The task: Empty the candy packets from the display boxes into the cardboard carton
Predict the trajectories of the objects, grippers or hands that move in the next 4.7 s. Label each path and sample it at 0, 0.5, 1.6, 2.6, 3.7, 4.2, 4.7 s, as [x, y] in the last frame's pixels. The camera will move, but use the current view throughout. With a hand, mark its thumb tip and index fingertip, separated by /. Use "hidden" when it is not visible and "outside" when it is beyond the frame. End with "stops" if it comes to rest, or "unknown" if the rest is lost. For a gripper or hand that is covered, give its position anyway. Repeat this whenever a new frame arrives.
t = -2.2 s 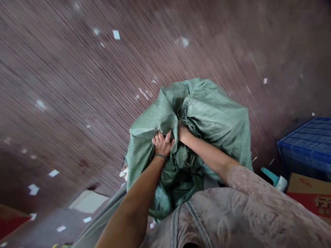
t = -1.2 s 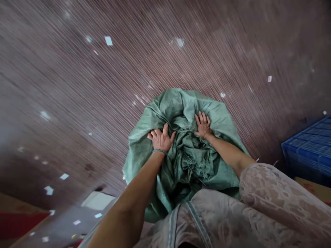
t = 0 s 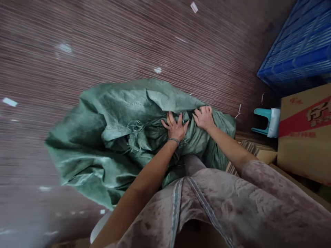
green woven sack: [140, 138] [132, 136] [139, 133] [160, 127] [145, 142] [150, 130] [148, 131]
left hand: [185, 123]/[178, 115] [190, 112]/[186, 107] [192, 128]/[182, 119] [155, 157]/[134, 155] [105, 136]/[88, 134] [119, 126]/[105, 130] [108, 151]/[100, 144]
right hand: [193, 116]/[194, 113] [189, 109]/[189, 105] [210, 128]/[216, 124] [163, 136]/[163, 127] [128, 110]/[129, 93] [136, 117]/[132, 99] [125, 106]/[125, 95]

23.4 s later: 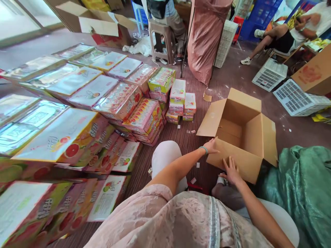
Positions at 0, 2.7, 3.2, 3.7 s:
open brown cardboard carton: [239, 134] [240, 129] [240, 129] [244, 126]
tall stack of candy display boxes, green-edged top: [177, 99] hidden [160, 130] [160, 132]
short stack of candy display boxes, orange-edged top: [190, 105] [186, 117] [180, 133] [181, 136]
right hand: [224, 173]/[224, 161] [189, 122]/[185, 126] [181, 137]/[176, 143] [233, 144]/[234, 140]

